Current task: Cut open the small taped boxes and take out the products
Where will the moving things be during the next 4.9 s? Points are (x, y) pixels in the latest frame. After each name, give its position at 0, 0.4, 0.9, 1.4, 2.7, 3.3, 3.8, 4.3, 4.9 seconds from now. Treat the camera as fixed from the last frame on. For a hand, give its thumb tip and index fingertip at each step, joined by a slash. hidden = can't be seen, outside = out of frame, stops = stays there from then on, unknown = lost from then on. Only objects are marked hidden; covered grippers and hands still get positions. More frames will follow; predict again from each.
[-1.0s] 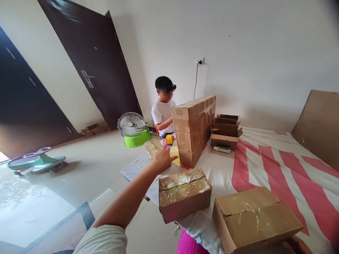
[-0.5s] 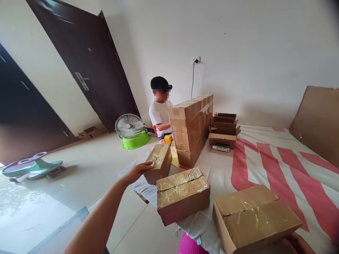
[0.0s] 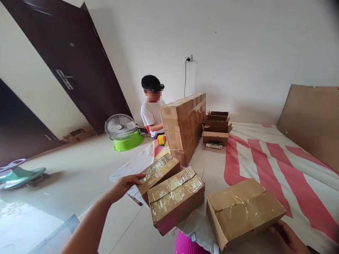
small taped cardboard box: hidden (241, 213) (250, 218) (285, 232) (286, 232) (285, 231) (288, 233) (291, 248) (264, 212)
small taped cardboard box with torn patch: (176, 199) (176, 190) (175, 186) stops
left hand: (139, 181)/(141, 183) (174, 228)/(191, 212) (234, 232)/(232, 212) (256, 235)/(256, 218) (257, 237)/(255, 219) (256, 235)/(256, 217) (246, 237)/(253, 228) (242, 250)/(258, 246) (226, 202)/(229, 198)

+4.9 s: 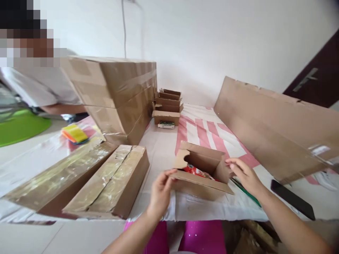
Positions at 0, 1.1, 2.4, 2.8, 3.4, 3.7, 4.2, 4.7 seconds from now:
small taped cardboard box: (201, 173) (186, 170) hidden (198, 170) (191, 170) (194, 174) (193, 172) (172, 139)
red snack packet: (197, 172) (197, 172) (197, 172) (197, 172) (197, 172) (197, 172) (197, 172) (267, 136)
left hand: (174, 177)/(176, 173) (161, 175)/(158, 168) unknown
right hand: (230, 165)/(225, 163) (212, 182)/(211, 180) (277, 212)/(268, 210) (273, 197)/(268, 195) (195, 186)/(196, 168) (212, 174)/(212, 163) (207, 170)/(208, 173) (275, 153)/(265, 151)

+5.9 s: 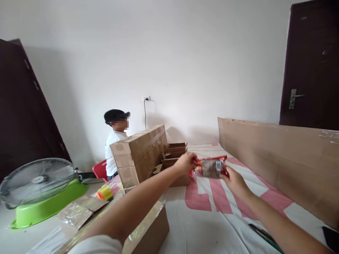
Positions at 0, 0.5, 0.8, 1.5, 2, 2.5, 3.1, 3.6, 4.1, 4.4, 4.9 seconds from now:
small taped cardboard box with torn patch: (150, 231) (150, 231) (150, 231) (147, 241) (205, 240) (218, 236) (211, 240) (216, 237) (218, 239) (219, 243) (218, 245)
green utility knife: (266, 238) (266, 238) (266, 238) (266, 238) (266, 238) (262, 225) (185, 213) (225, 211) (256, 223) (265, 238) hidden
red snack packet: (210, 168) (192, 198) (183, 200) (170, 188) stops
left hand: (194, 168)/(196, 162) (172, 185)/(175, 172) (101, 235)/(101, 229) outside/(110, 243) outside/(163, 224) outside/(184, 222) (179, 227)/(181, 229) (179, 227)/(180, 230) (179, 230)/(184, 221) stops
right hand: (222, 175)/(219, 171) (210, 195)/(206, 195) (197, 201)/(196, 203) (181, 195)/(186, 191) (221, 215)/(222, 218) (266, 230)/(270, 226) (205, 216)/(188, 218) (231, 214)/(217, 217) (263, 227)/(254, 215) (260, 236)/(255, 224) (201, 206)/(198, 206)

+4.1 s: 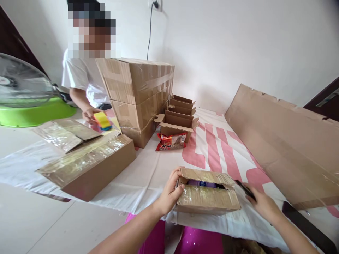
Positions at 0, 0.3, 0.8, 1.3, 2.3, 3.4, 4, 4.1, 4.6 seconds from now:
small taped cardboard box with torn patch: (207, 190) (207, 193) (207, 194) (208, 197) (209, 197) (206, 198) (207, 199) (208, 199) (209, 202)
green utility knife: (247, 191) (246, 201) hidden hidden (249, 201) (254, 209) stops
left hand: (185, 185)/(188, 176) (184, 184)/(189, 177) (185, 184)/(189, 176) (186, 182)/(191, 174) (190, 183)/(194, 176) (189, 183)/(189, 193) stops
right hand: (248, 194)/(242, 183) (241, 196)/(238, 187) (208, 169)/(203, 167) (210, 177)/(209, 184) (248, 201)/(255, 206) (210, 198)/(206, 198) (210, 198)/(209, 205) (212, 200)/(210, 209) (235, 205)/(233, 210)

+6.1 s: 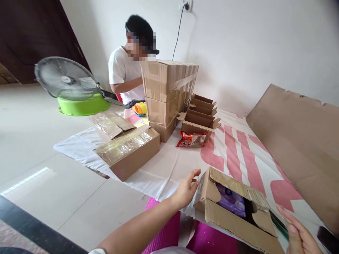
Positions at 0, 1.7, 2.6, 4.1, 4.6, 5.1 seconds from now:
small taped cardboard box with torn patch: (236, 210) (231, 208) (234, 161) (217, 170) (194, 143) (195, 139)
purple tissue pack: (231, 200) (231, 200) (231, 200) (215, 169) (255, 162) (226, 195)
left hand: (198, 183)/(200, 172) (203, 219)/(197, 222) (209, 172)/(206, 163) (185, 174)/(191, 176) (175, 142)/(177, 137) (207, 200)/(209, 182)

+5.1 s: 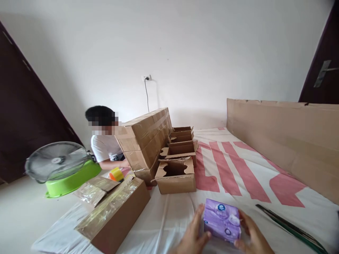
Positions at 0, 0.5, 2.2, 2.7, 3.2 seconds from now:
purple tissue pack: (222, 220) (225, 143) (176, 181) (178, 167) (176, 163)
left hand: (209, 237)/(206, 211) (224, 143)/(219, 136) (177, 189)/(171, 177) (179, 172)/(174, 162) unknown
right hand: (236, 239)/(236, 212) (228, 139)/(228, 142) unknown

